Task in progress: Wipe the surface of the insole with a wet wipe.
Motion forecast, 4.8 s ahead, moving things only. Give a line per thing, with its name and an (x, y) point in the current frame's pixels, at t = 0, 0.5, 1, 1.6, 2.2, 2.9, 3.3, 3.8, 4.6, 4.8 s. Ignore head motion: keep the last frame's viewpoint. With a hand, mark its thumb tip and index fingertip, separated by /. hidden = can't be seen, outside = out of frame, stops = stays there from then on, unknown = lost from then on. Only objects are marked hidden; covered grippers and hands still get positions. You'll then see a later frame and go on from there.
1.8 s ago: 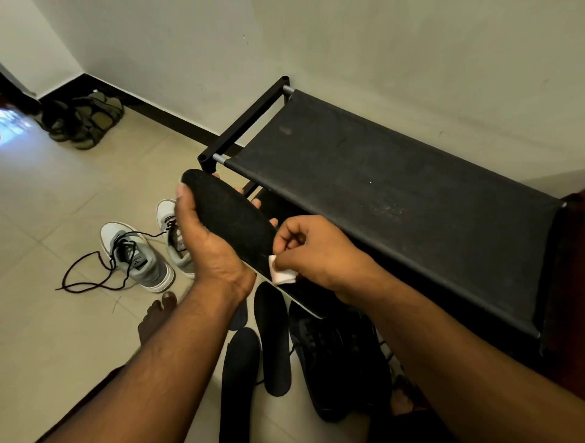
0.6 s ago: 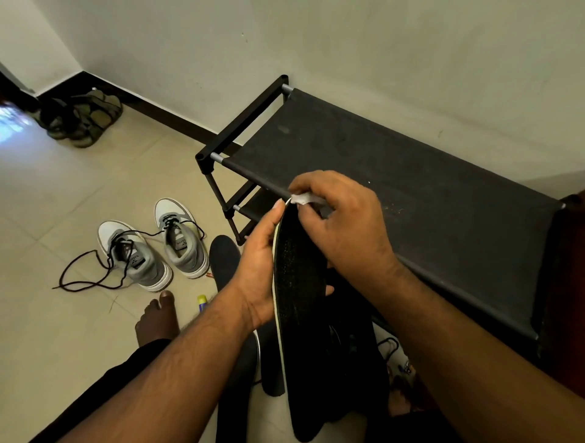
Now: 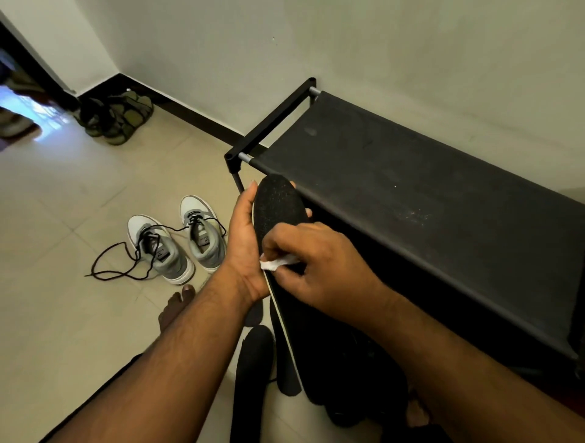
dark insole with pale edge: (294, 294) (309, 303) (288, 280) (303, 286) (310, 290) (297, 280) (282, 265) (274, 255) (182, 270) (167, 299)
folded white wet wipe: (278, 263) (314, 216) (299, 255) (310, 253) (320, 234) (317, 242) (299, 258) (309, 266) (226, 269) (211, 302)
left hand: (260, 179)/(307, 202) (294, 189)/(338, 215) (255, 177)/(305, 198) (270, 185)/(320, 208) (277, 189)/(333, 215) (255, 179)/(308, 202) (241, 175)/(291, 194) (212, 174)/(271, 186) (159, 217)/(175, 218) (192, 285)/(169, 272)
right hand: (276, 264)/(269, 254) (311, 214)/(302, 205) (292, 258)/(285, 243) (303, 251)/(305, 241) (313, 230)/(316, 223) (312, 245)/(312, 236) (291, 257)/(295, 252) (304, 267)/(303, 258) (220, 268)/(223, 261) (209, 302)/(211, 296)

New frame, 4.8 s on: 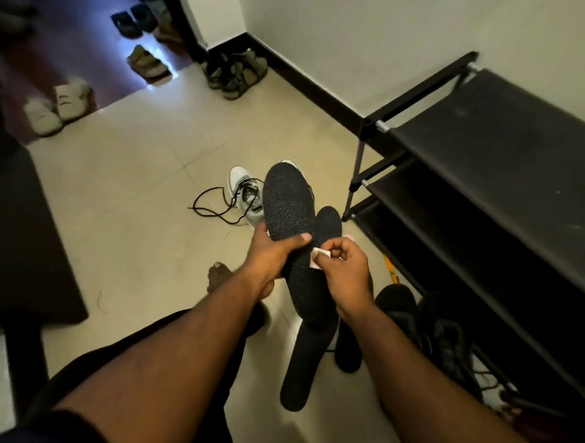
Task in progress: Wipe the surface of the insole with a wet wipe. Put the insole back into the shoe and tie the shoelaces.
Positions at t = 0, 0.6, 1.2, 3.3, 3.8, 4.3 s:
dark insole with pale edge: (297, 239) (272, 282) stops
folded white wet wipe: (319, 258) (315, 296) (437, 307) hidden hidden hidden
left hand: (308, 236)/(286, 219) (268, 284)/(259, 276) (376, 296)/(368, 273) outside unknown
right hand: (316, 256)/(321, 251) (311, 296)/(312, 292) (432, 320)/(428, 300) unknown

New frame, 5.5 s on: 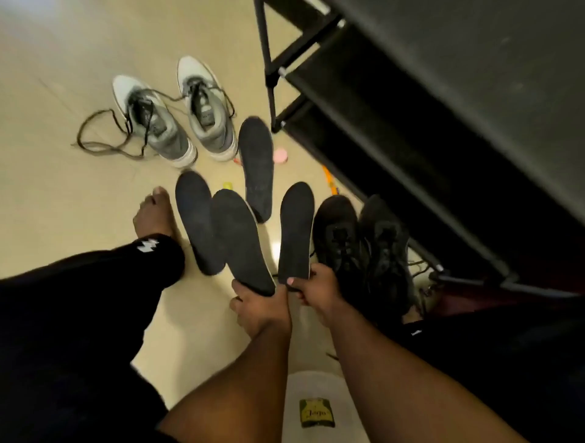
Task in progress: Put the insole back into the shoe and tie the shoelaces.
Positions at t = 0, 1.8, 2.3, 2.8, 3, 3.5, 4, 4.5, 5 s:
dark insole with pale edge: (197, 223) (197, 223) (197, 223) (197, 223) (200, 222) (201, 215) (230, 186) (321, 113) (335, 110)
dark grey insole: (257, 168) (257, 168) (257, 168) (257, 168) (256, 173) (251, 175) (305, 199) (374, 151) (376, 119)
black insole: (242, 242) hidden (430, 205) stops
black insole: (296, 233) hidden (479, 237) stops

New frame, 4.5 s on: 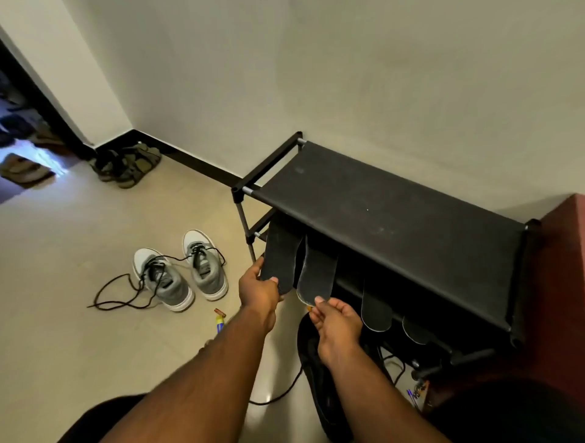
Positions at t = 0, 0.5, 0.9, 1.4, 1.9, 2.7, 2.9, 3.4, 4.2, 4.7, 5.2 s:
dark insole with pale edge: (282, 253) (294, 247) (288, 243) stops
dark grey insole: (318, 271) (320, 251) (323, 262) (320, 258) stops
black sneaker: (318, 375) (318, 375) (318, 375) (318, 375) (327, 370) (233, 378) stops
black sneaker: (363, 349) (363, 349) (363, 349) (363, 349) (357, 350) (300, 386) (301, 383) (305, 379) (299, 378) stops
black shoelace: (282, 395) (282, 395) (282, 395) (282, 395) (282, 395) (296, 385) (297, 381) (301, 378) (298, 368) stops
left hand: (274, 282)/(259, 258) (286, 256)/(278, 240) (279, 253)/(266, 239) (301, 324)/(294, 321) (236, 362)/(227, 349) (256, 371)/(253, 359) (304, 394)/(292, 382) (287, 384)/(283, 387) (289, 368)/(293, 365) (282, 369)/(289, 368) (290, 373)/(293, 373)
right hand: (314, 302)/(324, 302) (322, 262)/(330, 259) (319, 277)/(328, 277) (334, 340)/(334, 340) (357, 369)/(358, 353) (299, 387)/(300, 375) (304, 393)/(299, 373) (324, 387)/(317, 382) (305, 366)/(300, 364) (302, 363)/(300, 359) (300, 373)/(300, 371)

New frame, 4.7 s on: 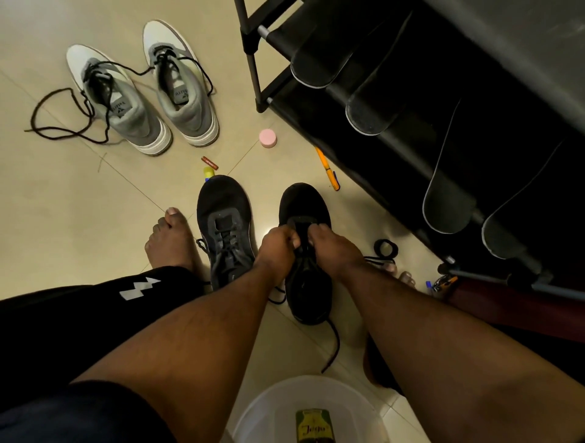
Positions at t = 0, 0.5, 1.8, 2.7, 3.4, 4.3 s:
black shoelace: (304, 247) (303, 250) (309, 255) outside (411, 173) (382, 188)
left hand: (288, 246)/(297, 246) (297, 251)/(300, 252) (293, 255)/(285, 254) (262, 300)/(355, 295) (368, 122)/(366, 174) (349, 204)/(350, 153)
right hand: (314, 244)/(311, 238) (309, 254)/(309, 252) (331, 257)/(332, 256) (435, 307)/(387, 277) (400, 130)/(401, 30) (384, 180)/(380, 170)

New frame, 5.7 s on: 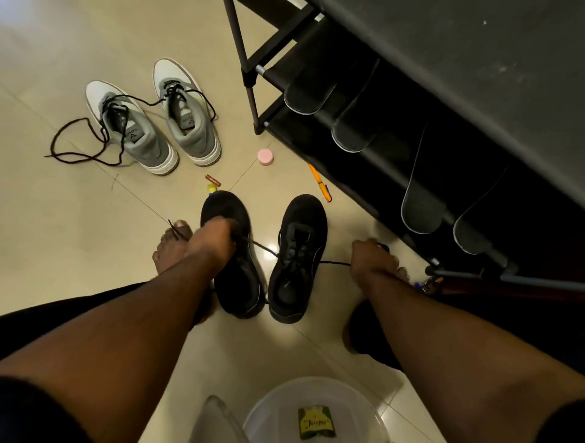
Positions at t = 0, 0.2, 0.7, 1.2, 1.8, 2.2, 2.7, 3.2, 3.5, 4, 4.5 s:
black shoelace: (297, 258) (294, 257) (294, 261) (294, 261) (300, 265) (299, 245) (304, 251) (297, 253) (299, 250) (286, 245) (307, 254)
left hand: (232, 242)/(242, 225) (274, 267)/(284, 244) (282, 269)/(284, 257) (288, 280)/(283, 253) (278, 280)/(277, 279) (297, 221)/(302, 236) (281, 233)/(286, 251) (287, 249)/(286, 239) (298, 255)/(300, 242) (277, 234)/(285, 242) (311, 228)/(296, 253)
right hand: (359, 255)/(353, 246) (312, 274)/(302, 264) (313, 270)/(305, 264) (313, 271)/(306, 259) (328, 260)/(325, 254) (308, 224)/(298, 235) (334, 215)/(337, 227) (299, 254)/(299, 235) (302, 255)/(301, 252) (295, 245)/(292, 245) (301, 249)/(296, 247)

